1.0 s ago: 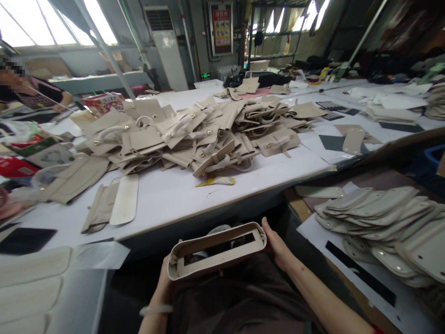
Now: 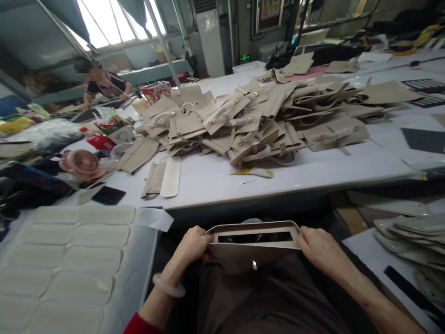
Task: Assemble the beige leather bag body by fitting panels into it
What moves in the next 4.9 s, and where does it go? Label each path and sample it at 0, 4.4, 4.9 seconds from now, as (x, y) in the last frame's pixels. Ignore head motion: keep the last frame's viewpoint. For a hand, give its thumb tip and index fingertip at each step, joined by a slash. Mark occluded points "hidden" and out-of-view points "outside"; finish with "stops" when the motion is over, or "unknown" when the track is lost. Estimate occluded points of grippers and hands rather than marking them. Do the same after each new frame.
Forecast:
beige leather bag body: (254, 250) (245, 256) (245, 256)
white slotted oblong frame: (254, 237) (240, 249) (240, 249)
bag lining with white base panel: (163, 178) (172, 192) (232, 181)
left hand: (212, 236)/(212, 250) (184, 232)/(179, 223) (213, 249)/(187, 234)
right hand: (302, 234)/(304, 244) (260, 200)/(259, 188) (251, 213)/(270, 159)

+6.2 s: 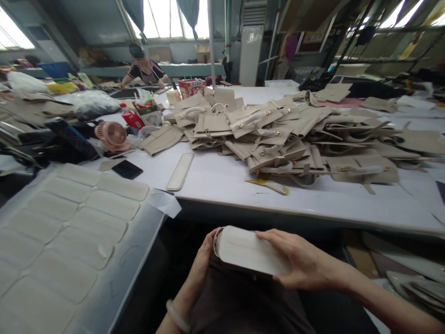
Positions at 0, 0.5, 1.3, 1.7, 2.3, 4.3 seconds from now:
beige leather bag body: (254, 262) (253, 261) (264, 258) (265, 256) (266, 258) (273, 246)
bag lining with white base panel: (252, 250) (257, 250) (264, 252) (265, 252) stops
right hand: (275, 276)/(255, 235) (260, 256)/(247, 239) (231, 255)/(225, 240) stops

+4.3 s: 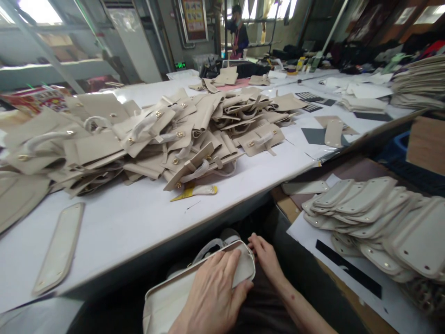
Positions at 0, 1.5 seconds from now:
bag lining with white base panel: (200, 290) (207, 285)
left hand: (247, 281)/(244, 254) (236, 244)/(243, 246)

